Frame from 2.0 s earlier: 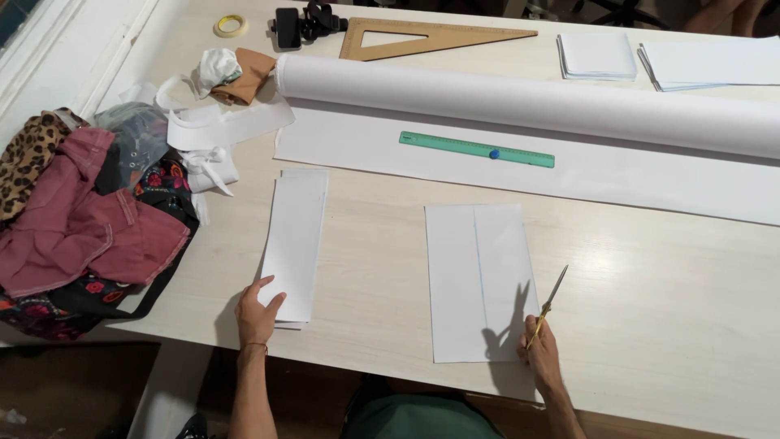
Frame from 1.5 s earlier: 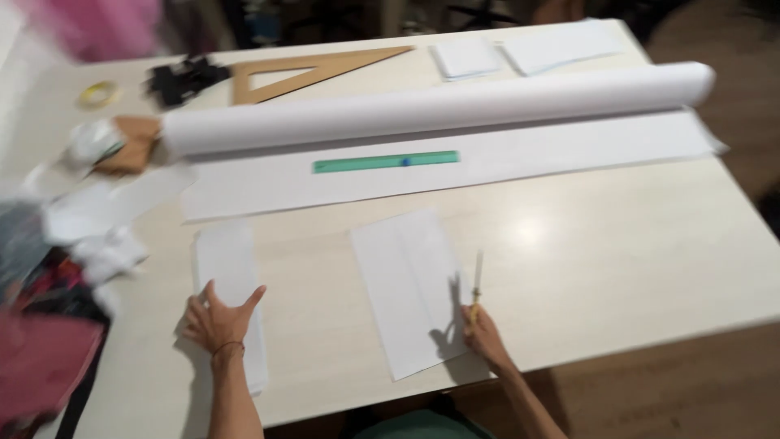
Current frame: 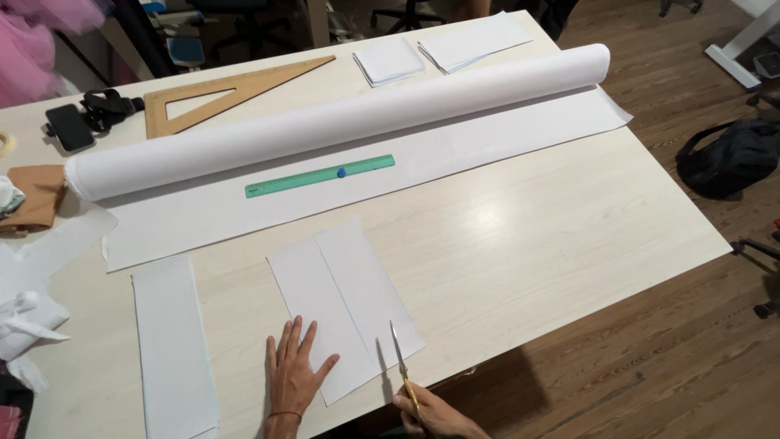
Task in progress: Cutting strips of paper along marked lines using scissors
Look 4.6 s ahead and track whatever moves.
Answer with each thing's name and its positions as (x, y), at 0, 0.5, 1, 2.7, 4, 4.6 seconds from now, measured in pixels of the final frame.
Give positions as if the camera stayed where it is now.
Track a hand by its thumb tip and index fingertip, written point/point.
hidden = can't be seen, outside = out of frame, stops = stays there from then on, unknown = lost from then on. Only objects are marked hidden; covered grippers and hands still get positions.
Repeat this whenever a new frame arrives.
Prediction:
gold-handled scissors: (405, 373) (405, 394) (408, 403) (397, 398) stops
white paper sheet with blue line: (344, 305) (344, 305) (344, 305) (346, 285) (322, 289) (321, 293)
left hand: (336, 356)/(313, 321) (358, 375)/(332, 337) (374, 380)/(357, 350) (372, 364)/(372, 365) (365, 364)/(369, 371) (365, 368)/(370, 373)
right hand: (390, 397)/(405, 406) (413, 403)/(418, 433) (412, 423)/(426, 437) (400, 419)/(406, 435) (393, 419)/(410, 435) (391, 421)/(411, 434)

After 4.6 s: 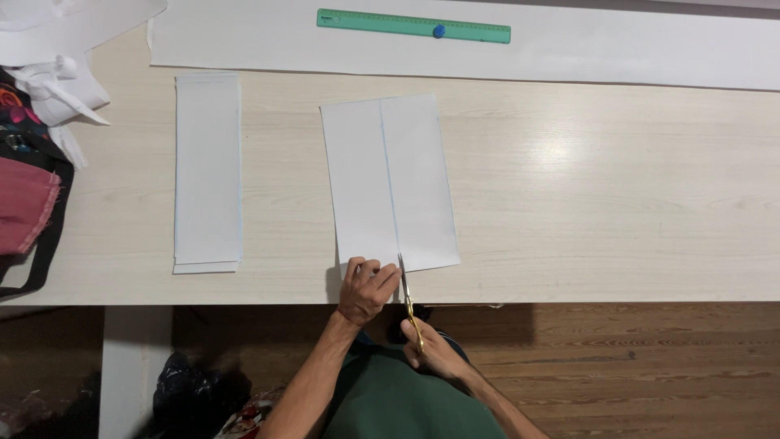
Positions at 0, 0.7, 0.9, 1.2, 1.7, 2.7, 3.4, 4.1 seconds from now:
gold-handled scissors: (408, 302) (406, 297) (406, 296) (403, 290) (400, 288) (396, 273) (393, 252) (387, 229)
white paper sheet with blue line: (390, 184) (381, 190) (381, 194) stops
left hand: (392, 266)/(395, 273) (392, 276)/(393, 278) (391, 279)/(393, 281) (391, 285)/(393, 282) (388, 291)/(385, 295) (384, 298)/(391, 289) (383, 297)/(384, 299) (399, 302)/(388, 297)
right hand: (400, 321)/(414, 338) (399, 313)/(411, 332) (398, 312)/(410, 330) (397, 305)/(407, 326) (392, 299)/(396, 319) (388, 282)/(387, 301) (387, 260)/(384, 281) (380, 239)/(393, 261)

